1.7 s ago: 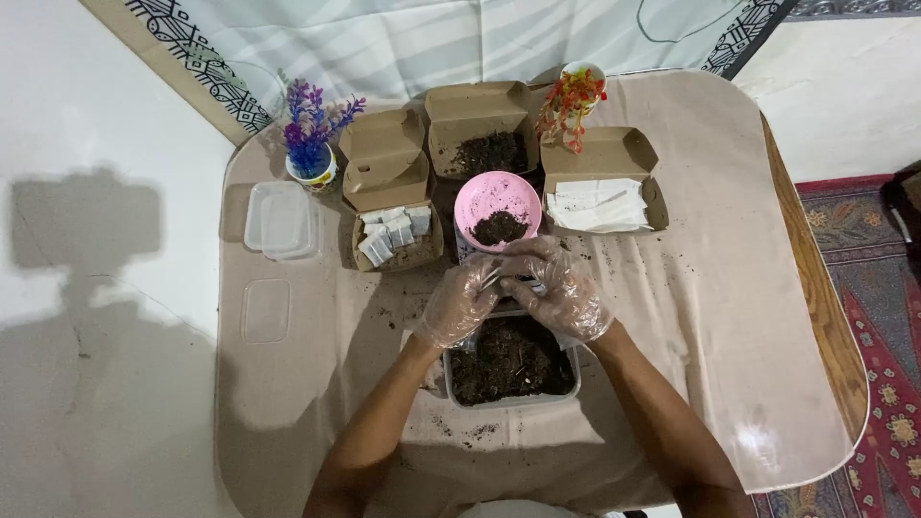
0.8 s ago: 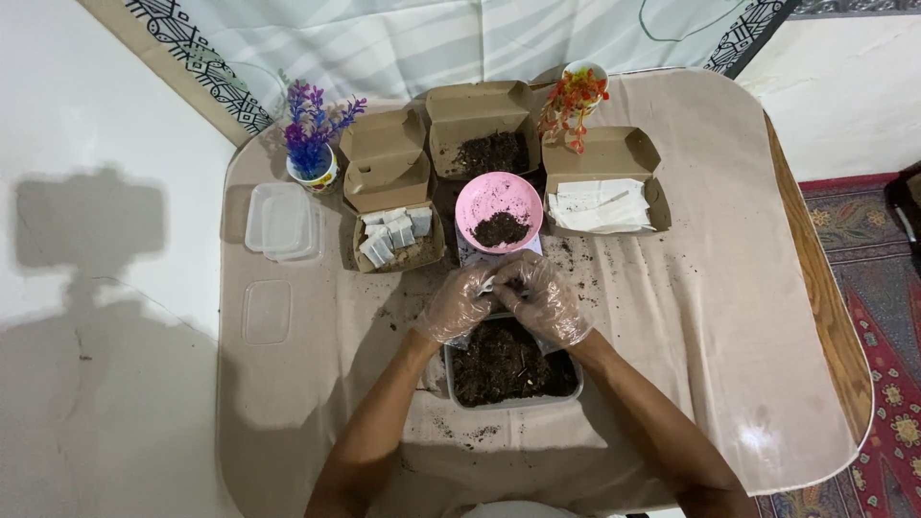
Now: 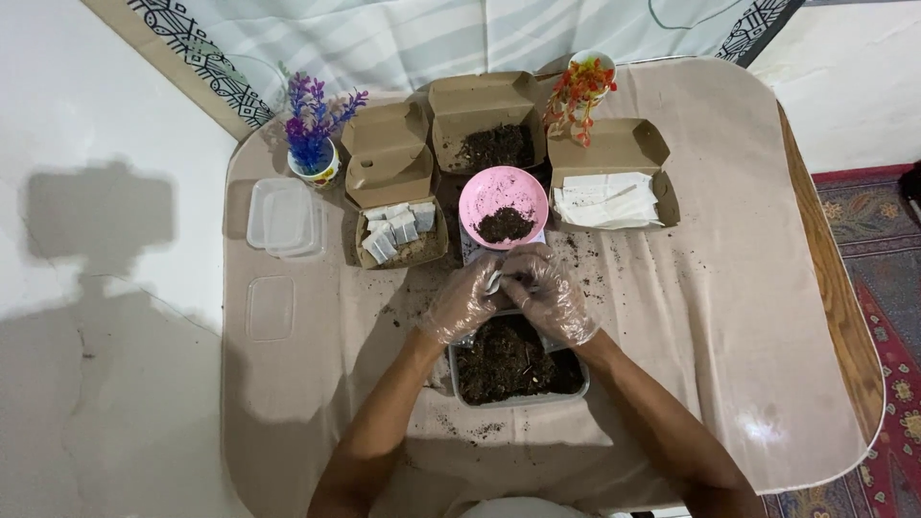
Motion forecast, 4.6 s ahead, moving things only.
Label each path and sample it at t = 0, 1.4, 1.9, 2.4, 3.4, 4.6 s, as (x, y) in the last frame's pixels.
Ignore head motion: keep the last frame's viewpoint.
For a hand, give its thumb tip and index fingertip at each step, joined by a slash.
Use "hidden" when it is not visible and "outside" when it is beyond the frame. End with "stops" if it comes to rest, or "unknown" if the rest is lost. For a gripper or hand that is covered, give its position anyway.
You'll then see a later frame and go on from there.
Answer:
left hand: (507, 298)/(510, 266) (502, 299)/(502, 279) (526, 301)/(508, 279) (513, 303)/(500, 285) (515, 300)/(507, 283) (499, 298)/(502, 289)
right hand: (496, 278)/(497, 273) (507, 282)/(502, 280) (509, 283)/(499, 281) (500, 280)/(501, 280) (502, 291)/(496, 283) (487, 297)/(491, 289)

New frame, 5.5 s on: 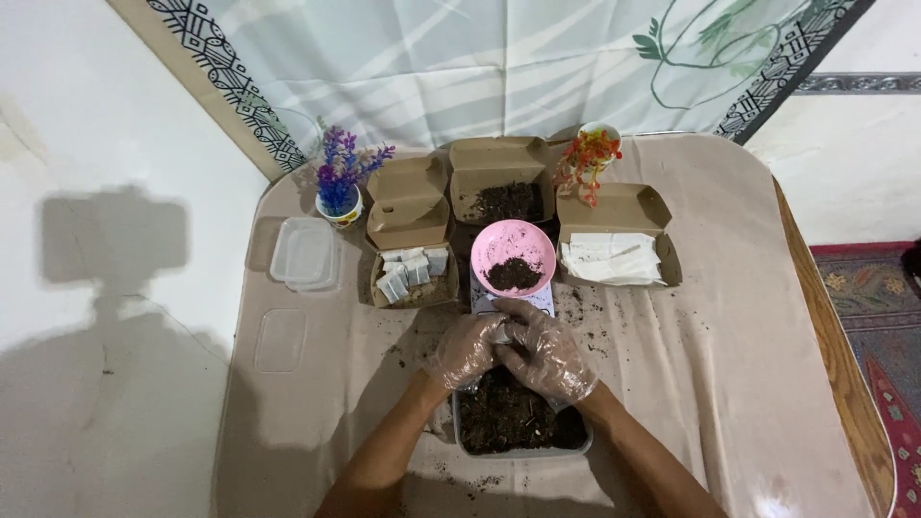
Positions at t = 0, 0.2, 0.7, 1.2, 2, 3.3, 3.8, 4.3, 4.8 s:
left hand: (505, 343)/(505, 335) (498, 340)/(506, 329) (506, 347)/(514, 322) (490, 349)/(510, 306) (499, 345)/(514, 315) (504, 342)/(507, 309) stops
right hand: (498, 346)/(499, 340) (501, 346)/(500, 340) (507, 342)/(490, 333) (509, 331)/(496, 316) (500, 339)/(490, 330) (502, 316)/(514, 332) (507, 325)/(505, 324) (505, 324)/(523, 340) (507, 322)/(522, 341)

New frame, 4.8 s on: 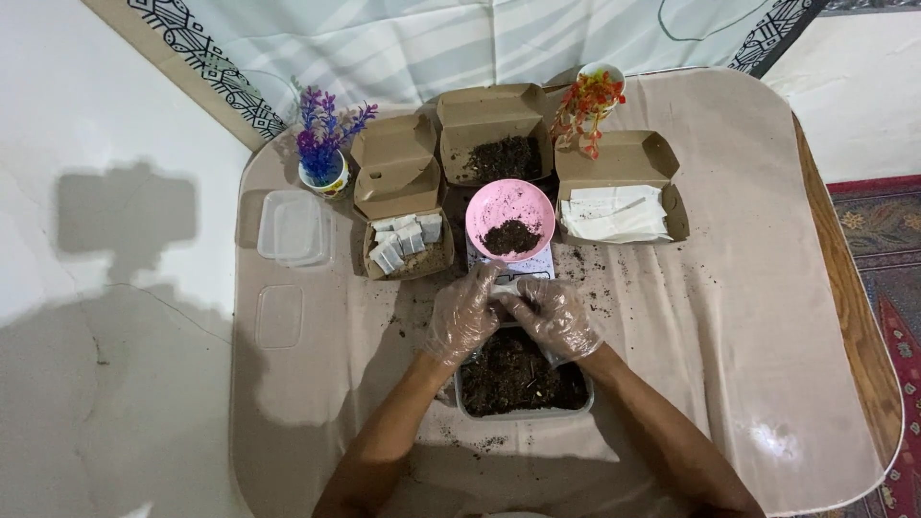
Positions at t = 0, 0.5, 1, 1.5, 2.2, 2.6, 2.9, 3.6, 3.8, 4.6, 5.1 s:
small white filter pouch: (504, 289) (508, 286) (510, 291) (511, 297) (483, 280) (484, 274) (482, 269) (477, 252) (485, 241) (502, 225) (483, 230)
left hand: (505, 298)/(501, 275) (501, 301)/(504, 278) (503, 301)/(507, 285) (485, 323)/(504, 283) (491, 294)/(489, 264) (504, 288)/(495, 263) (501, 280)/(491, 254) (501, 263)/(486, 258) (511, 250)/(485, 239) (531, 233)/(514, 222) (505, 239)/(489, 220)
right hand: (503, 291)/(520, 310) (502, 290)/(511, 309) (503, 297)/(509, 304) (505, 302)/(516, 314) (530, 258)/(524, 249) (518, 258)/(480, 240) (495, 266)/(485, 261) (515, 229)/(504, 228) (513, 209)/(503, 199) (518, 200)/(497, 192) (520, 245)/(508, 217)

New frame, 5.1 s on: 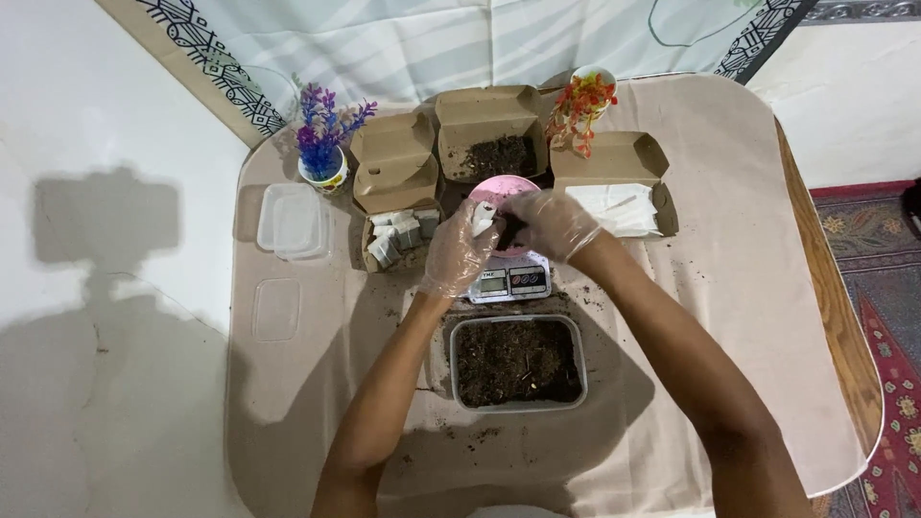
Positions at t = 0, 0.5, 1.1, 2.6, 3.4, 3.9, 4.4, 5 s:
left hand: (503, 228)/(488, 209) (499, 233)/(491, 214) (520, 224)/(504, 214) (506, 230)/(497, 213) (498, 229)/(492, 210) (495, 230)/(489, 212) (494, 223)/(485, 211) (519, 218)/(507, 206)
right hand: (517, 236)/(505, 209) (509, 239)/(505, 229) (499, 186)/(516, 173) (510, 234)/(510, 234) (513, 245)/(508, 235) (499, 236)/(505, 235) (509, 212)/(505, 213) (503, 190)/(502, 175)

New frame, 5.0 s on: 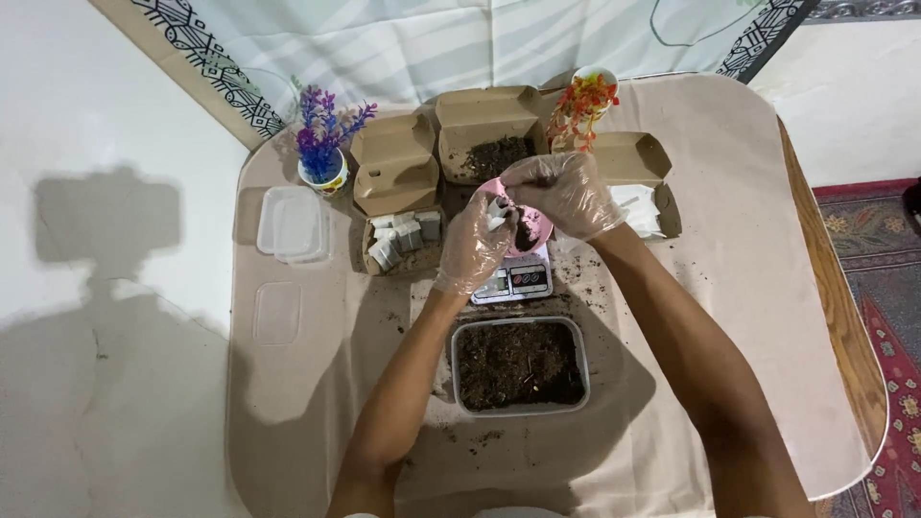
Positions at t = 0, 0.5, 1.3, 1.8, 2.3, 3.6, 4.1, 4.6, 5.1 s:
small white filter pouch: (497, 214) (500, 215) (493, 217) (463, 215) (463, 217) (497, 206) (504, 208) (508, 211) (498, 212)
left hand: (521, 221)/(508, 210) (530, 213)/(516, 196) (525, 214)/(509, 206) (499, 210)/(485, 213) (493, 215)/(484, 213) (523, 209)/(515, 198) (519, 207)/(520, 192) (494, 184)/(516, 190) (504, 216)/(507, 206)
right hand: (505, 195)/(503, 179) (501, 193)/(498, 184) (514, 185)/(520, 180) (502, 160)/(495, 139) (504, 246)/(504, 215) (507, 195)/(493, 187) (492, 215)/(489, 200) (496, 221)/(494, 209) (537, 205)/(536, 198)

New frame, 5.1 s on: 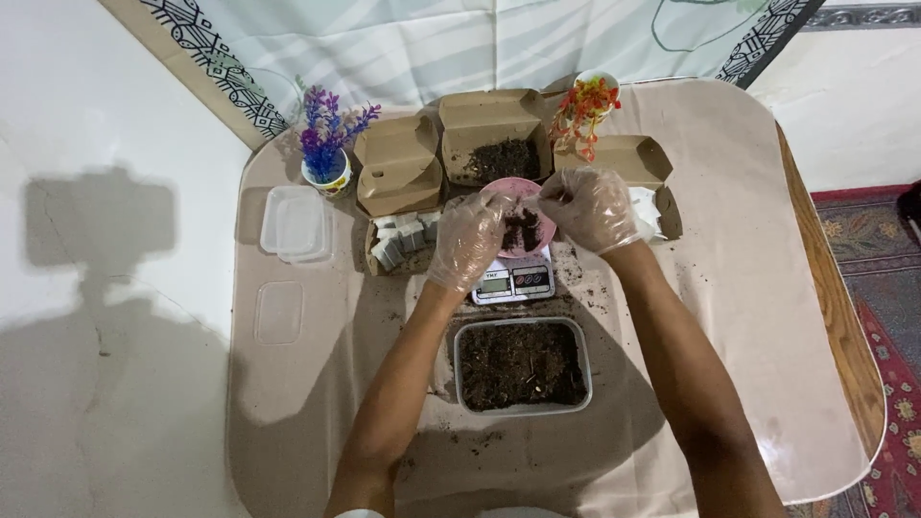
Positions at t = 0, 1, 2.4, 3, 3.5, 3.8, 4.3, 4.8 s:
small white filter pouch: (502, 213) (509, 225) (520, 215) (521, 217) (517, 218) (520, 224) (525, 227) (524, 233)
left hand: (507, 216)/(511, 207) (539, 245)/(530, 230) (513, 212)/(507, 207) (535, 231)/(525, 237) (528, 222)/(514, 231) (528, 220)/(516, 219) (525, 224)/(519, 226) (517, 227)/(520, 220)
right hand: (540, 206)/(540, 199) (527, 220)/(510, 199) (534, 228)/(539, 225) (524, 215)/(524, 210) (520, 228)/(517, 211) (530, 223)/(528, 215) (534, 210)/(529, 213) (521, 234)/(517, 223)

